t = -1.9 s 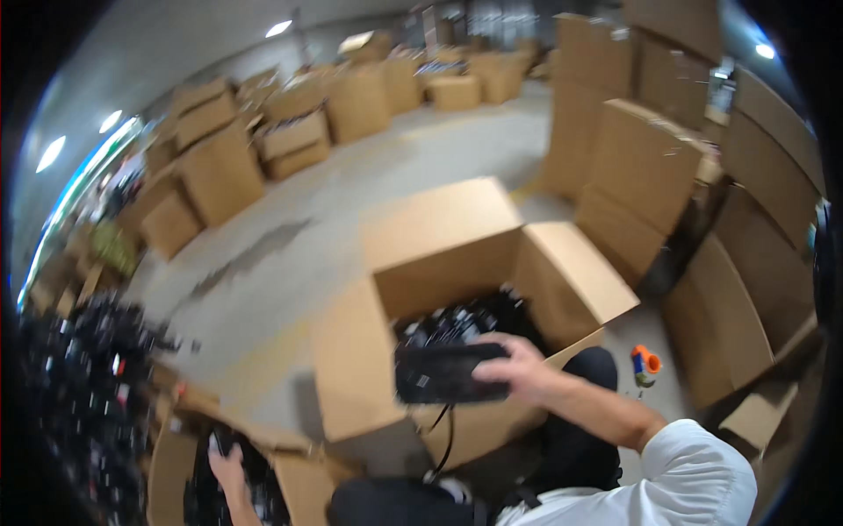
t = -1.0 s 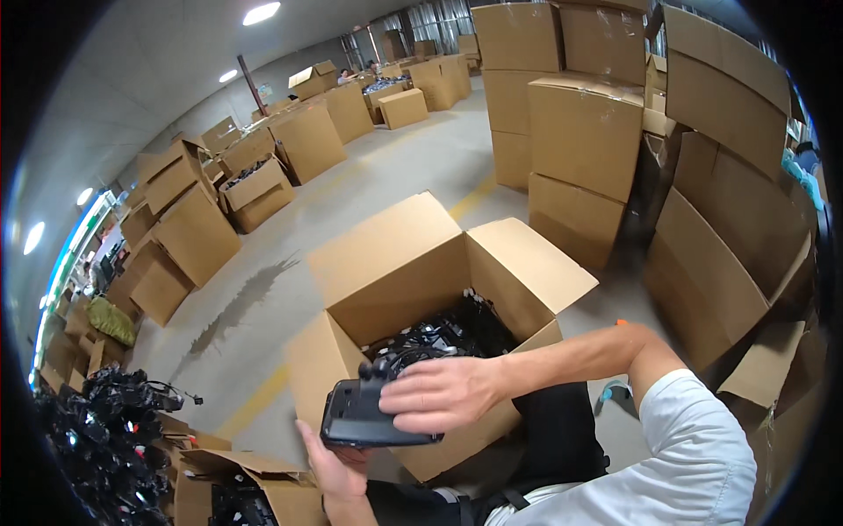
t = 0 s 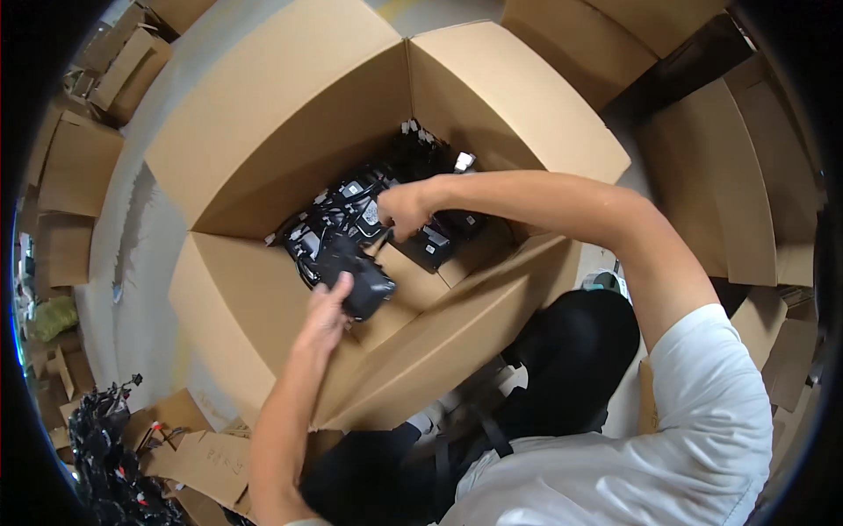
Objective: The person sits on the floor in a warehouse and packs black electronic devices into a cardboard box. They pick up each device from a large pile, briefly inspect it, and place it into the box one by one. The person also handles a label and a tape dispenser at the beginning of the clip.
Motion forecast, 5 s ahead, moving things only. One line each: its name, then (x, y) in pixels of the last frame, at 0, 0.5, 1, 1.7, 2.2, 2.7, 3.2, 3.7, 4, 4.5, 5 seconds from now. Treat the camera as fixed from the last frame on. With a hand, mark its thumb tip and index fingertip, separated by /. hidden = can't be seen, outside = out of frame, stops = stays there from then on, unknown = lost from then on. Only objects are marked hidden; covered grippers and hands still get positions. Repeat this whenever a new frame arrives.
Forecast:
black display unit with cable: (353, 276) (395, 261) stops
black display unit with cable: (358, 287) (399, 267) hidden hidden hidden hidden hidden hidden hidden hidden hidden
black display unit with cable: hidden hidden hidden (234, 502) (220, 504) (235, 466) outside (321, 514) (227, 484) (288, 275) (356, 296)
black display unit with cable: hidden hidden hidden hidden hidden outside outside outside (250, 494) (280, 278) (352, 292)
left hand: (346, 275)/(347, 271) (398, 262)/(397, 261) (193, 427)/(189, 415) (248, 516)/(245, 516) (265, 508)/(260, 505) outside outside outside/(279, 524) (214, 517)/(177, 485) (290, 297)/(289, 284) (358, 301)/(352, 303)
right hand: (398, 244)/(397, 239) (411, 227)/(413, 226) (441, 222)/(430, 207) (289, 465)/(265, 444) (224, 524)/(216, 493) (257, 489)/(230, 452) outside/(237, 522) (310, 489)/(295, 460) (197, 470)/(175, 391) (276, 253)/(281, 256) (362, 301)/(370, 286)

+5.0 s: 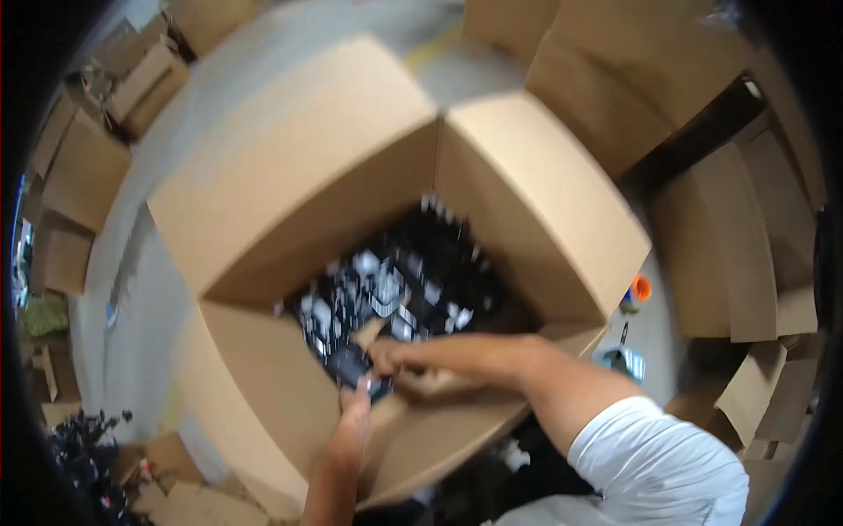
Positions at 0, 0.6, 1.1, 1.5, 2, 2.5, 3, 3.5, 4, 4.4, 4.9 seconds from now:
worn cardboard box of black devices: (204, 508) (204, 508) (204, 508) (204, 508) (204, 508) (204, 508) outside outside outside outside outside
black display unit with cable: (357, 370) (371, 368) (370, 383) stops
left hand: (363, 378)/(355, 379) (385, 386)/(379, 389) (312, 457)/(296, 430) outside/(375, 522) outside outside outside outside outside outside outside
right hand: (369, 383)/(377, 367) (399, 366)/(396, 362) (437, 393)/(424, 369) (546, 425)/(547, 421) (562, 427)/(559, 419) (479, 413)/(486, 404) outside/(211, 514) outside outside outside outside

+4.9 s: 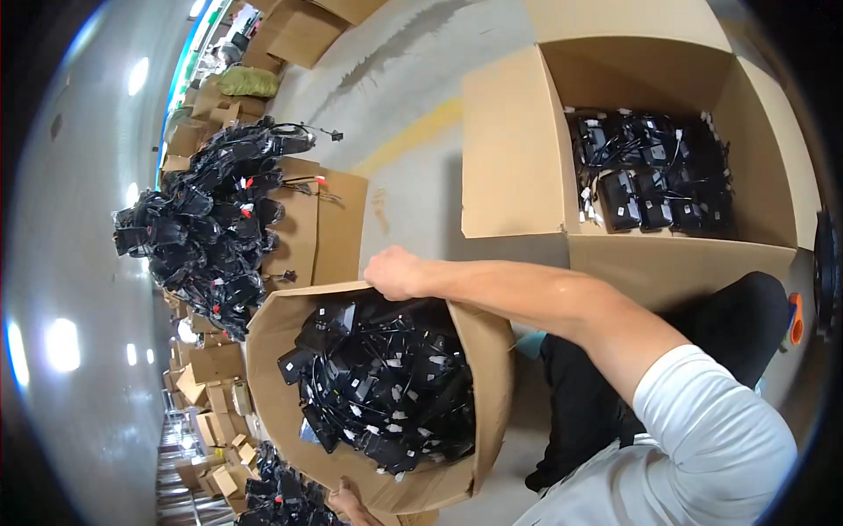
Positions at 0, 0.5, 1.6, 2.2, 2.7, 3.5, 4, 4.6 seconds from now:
worn cardboard box of black devices: (379, 392) (386, 365) (348, 381) (354, 364) (353, 363) (351, 356) (347, 281) (347, 281)
left hand: (344, 476)/(344, 475) (312, 458)/(309, 460) (360, 494)/(368, 497) (315, 451)/(324, 458) (334, 471)/(344, 477) (322, 453)/(315, 451) (375, 329)/(343, 337) (288, 377)/(277, 368)
right hand: (391, 283)/(390, 279) (505, 257)/(515, 252) (470, 259)/(475, 251) (524, 286)/(531, 282) (467, 256)/(479, 252) (456, 260)/(463, 252) (535, 270)/(540, 254) (592, 291)/(588, 274)

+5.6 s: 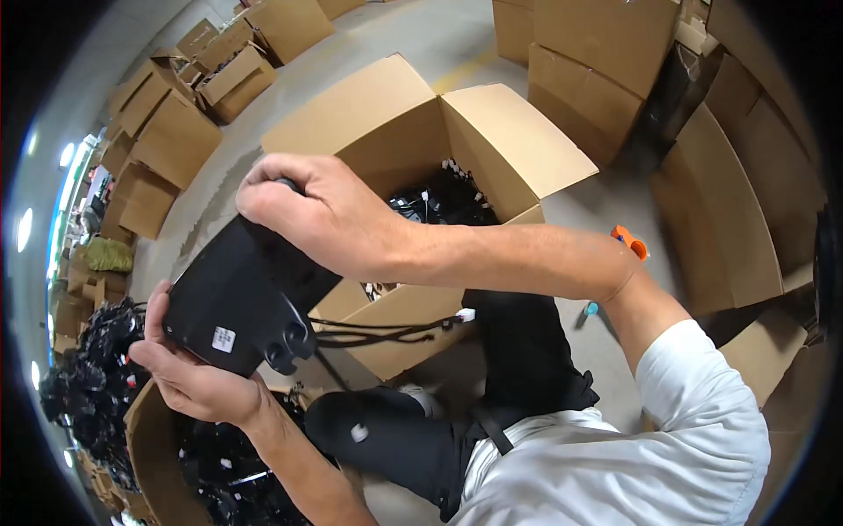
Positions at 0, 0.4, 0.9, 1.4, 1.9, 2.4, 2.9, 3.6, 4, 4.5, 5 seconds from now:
black display unit with cable: (250, 289) (303, 174) (332, 215) (361, 287) (382, 295) (376, 281) stops
left hand: (137, 347)/(159, 286) (263, 197)/(253, 188) (342, 239)/(328, 228) (367, 289)/(367, 294) (378, 303)/(380, 316) (398, 311)/(367, 284) (395, 316)/(367, 285) (375, 304)/(360, 291) (377, 292)/(365, 288) (392, 289)/(364, 284) (491, 358)/(486, 372)
right hand: (247, 206)/(252, 216) (310, 149)/(320, 145) (317, 196)/(313, 171) (397, 269)/(395, 268) (393, 274)/(390, 274) (385, 271)/(386, 272) (405, 298)/(397, 292) (411, 313)/(411, 309) (413, 312)/(411, 310) (370, 333)/(388, 341) (403, 291)/(411, 285)

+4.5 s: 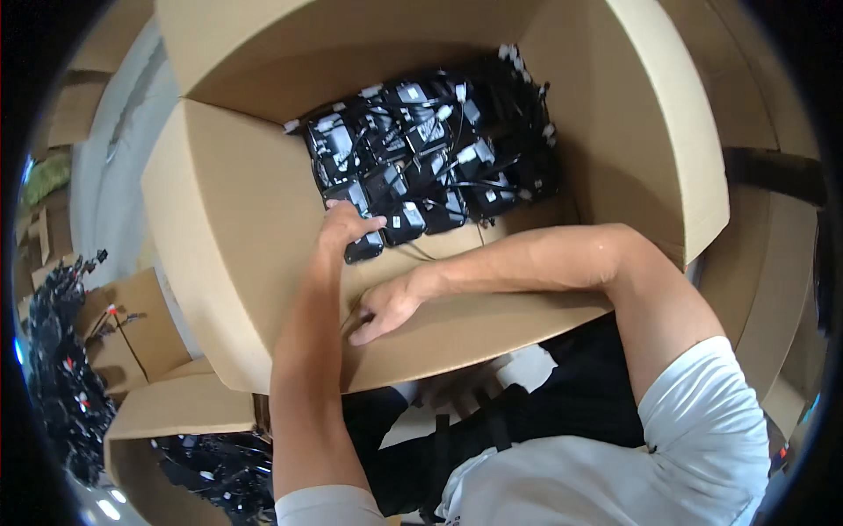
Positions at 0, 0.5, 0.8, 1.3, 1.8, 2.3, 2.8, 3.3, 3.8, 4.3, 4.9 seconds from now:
black display unit with cable: hidden hidden hidden hidden hidden (260, 501) (245, 525) (238, 471) (238, 477) outside outside
black display unit with cable: hidden hidden hidden hidden hidden hidden hidden (282, 510) outside (294, 516) outside
left hand: (377, 223)/(335, 205) (509, 379)/(495, 381) (519, 372)/(501, 375) (521, 381)/(507, 383) (532, 350)/(526, 335) (277, 496)/(250, 491) (267, 520)/(257, 519) (283, 491)/(266, 502) outside (265, 524)/(262, 512) outside
right hand: (355, 344)/(374, 329) (407, 269)/(416, 250) (420, 277)/(419, 260) (358, 241)/(337, 221) (329, 149)/(345, 146) (422, 169)/(425, 153) outside/(248, 504) (265, 461)/(262, 421) (237, 446)/(243, 435) outside outside

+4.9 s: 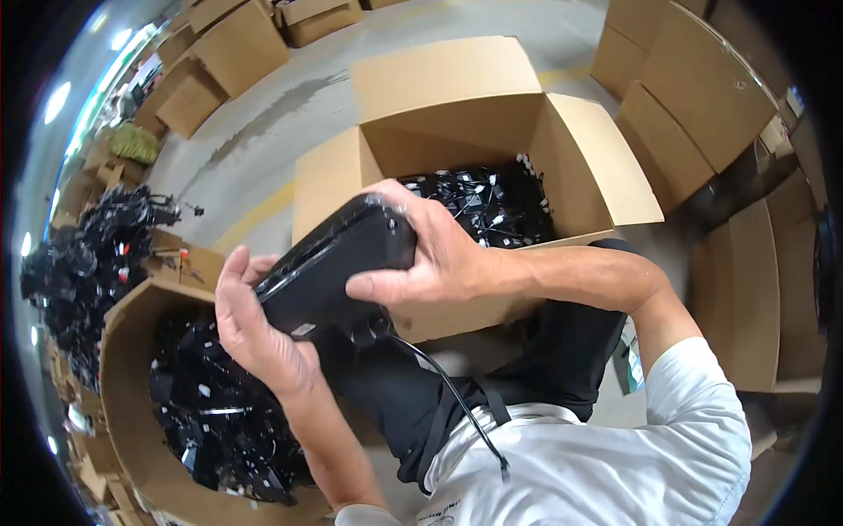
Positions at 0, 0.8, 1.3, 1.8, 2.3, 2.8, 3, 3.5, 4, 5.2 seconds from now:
black display unit with cable: (336, 274) (451, 140) (412, 223) (414, 235) (419, 233) (407, 216) (394, 199) hidden hidden hidden
black display unit with cable: (325, 250) (457, 172) (428, 279) (438, 293) (435, 293) (438, 292) hidden hidden hidden hidden
black display unit with cable: hidden hidden hidden hidden hidden hidden hidden (246, 390) (283, 412) (297, 242)
left hand: (226, 283)/(247, 250) (404, 180)/(413, 158) (371, 211)/(365, 171) (367, 211)/(363, 169) (368, 219)/(358, 182) (369, 225)/(361, 182) (375, 234)/(363, 189) (373, 215)/(360, 191) (308, 416)/(294, 421) (254, 426)/(227, 411)
right hand: (358, 290)/(349, 216) (441, 119)/(440, 138) (444, 286)/(440, 268) (445, 270)/(464, 279) (442, 283)/(463, 286) (447, 276)/(454, 287) (438, 267)/(452, 260) (425, 249)/(414, 226) (415, 222)/(409, 212) (351, 202)/(346, 201)

